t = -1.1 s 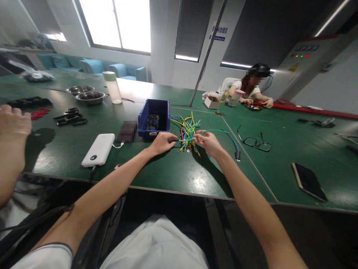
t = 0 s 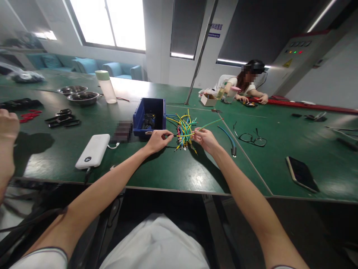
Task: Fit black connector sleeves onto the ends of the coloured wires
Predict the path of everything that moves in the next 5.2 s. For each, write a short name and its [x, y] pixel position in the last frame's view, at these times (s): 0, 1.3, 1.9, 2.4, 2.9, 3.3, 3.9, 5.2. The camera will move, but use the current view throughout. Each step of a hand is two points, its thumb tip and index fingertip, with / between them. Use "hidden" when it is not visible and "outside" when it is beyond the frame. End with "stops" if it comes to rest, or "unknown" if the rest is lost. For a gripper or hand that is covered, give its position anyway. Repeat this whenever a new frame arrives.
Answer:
black connector sleeve: [169, 135] [170, 133] [171, 134] [171, 133] [172, 135] [173, 135] [174, 136] [185, 134]
right hand: [195, 132]/[196, 131] [195, 129]/[198, 128] [196, 129]/[199, 128] [194, 130]/[197, 129] [194, 132]/[195, 131] [193, 132]/[195, 131] [192, 133]/[194, 132] [200, 127]/[203, 125]

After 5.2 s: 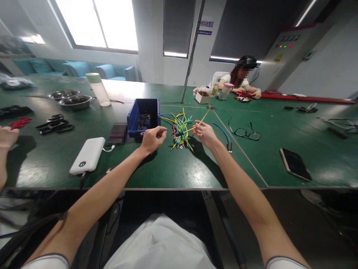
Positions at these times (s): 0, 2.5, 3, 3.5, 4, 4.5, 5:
yellow-green striped wire: [200, 123] [219, 129] [220, 132] stops
black connector sleeve: [180, 132] [218, 144] [221, 147] [223, 148] stops
left hand: [166, 133]/[167, 131] [151, 123]/[151, 121] [151, 124]/[151, 123] [151, 123]/[150, 123] [151, 121]/[149, 120] [150, 118]/[149, 116] [151, 117]/[150, 115]
right hand: [195, 125]/[197, 122] [219, 132]/[216, 132] [222, 132]/[221, 132] unknown

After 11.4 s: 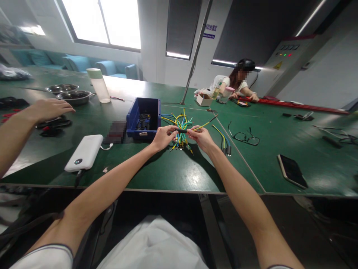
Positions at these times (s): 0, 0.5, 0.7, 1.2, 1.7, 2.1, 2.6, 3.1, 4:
yellow wire with dark tip: [202, 126] [201, 126] [202, 127] [203, 127] [202, 127] [202, 126] [200, 124] [202, 120] [210, 118]
black connector sleeve: [181, 131] [181, 130] [182, 130] [183, 131] [182, 131] [182, 131] [184, 132] [188, 134] [200, 133]
left hand: [178, 132]/[179, 129] [176, 131]/[178, 129] [176, 130]/[176, 130] [177, 132]/[177, 133] [177, 133]/[176, 134] [178, 134]/[176, 134] [180, 136]/[178, 136] [184, 140]/[183, 141] [152, 118]/[155, 116]
right hand: [189, 131]/[192, 131] [189, 131]/[192, 130] [189, 131]/[192, 130] [190, 132]/[193, 131] [189, 132]/[191, 131] [189, 131]/[192, 130] [191, 127]/[192, 125] [193, 126]/[195, 122] [204, 123]/[208, 117]

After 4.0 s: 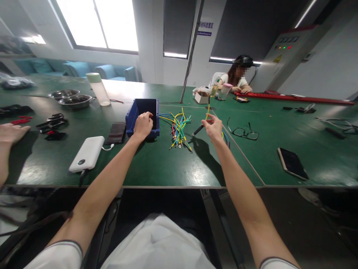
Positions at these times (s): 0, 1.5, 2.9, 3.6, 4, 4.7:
yellow wire with dark tip: [208, 115] [222, 126] [223, 131] [222, 131] [219, 128] [220, 132]
black connector sleeve: [198, 130] [220, 140] [222, 142] stops
left hand: [150, 118]/[153, 116] [154, 122]/[152, 125] [154, 124]/[154, 120] [153, 122]/[155, 119] stops
right hand: [201, 120]/[206, 114] [221, 127]/[222, 124] [225, 133]/[227, 131] [222, 131]/[227, 130] [216, 127]/[220, 128] [182, 135]/[185, 139]

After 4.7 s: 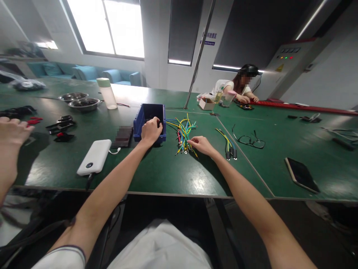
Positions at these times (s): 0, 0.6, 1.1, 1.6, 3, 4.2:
long yellow wire: [189, 129] [189, 131] [192, 129] [194, 127] [206, 128] [217, 123]
black connector sleeve: [159, 123] [159, 122] [160, 122] [167, 126] [176, 134] [179, 139]
left hand: [161, 124]/[160, 123] [162, 122]/[159, 122] [163, 122]/[161, 124] [173, 126]/[168, 129] [180, 136]/[180, 133] [181, 143]/[184, 139]
right hand: [188, 142]/[191, 146] [191, 139]/[192, 143] [193, 135]/[194, 139] [195, 134]/[195, 138] [200, 131]/[201, 131] [198, 133]/[203, 132]

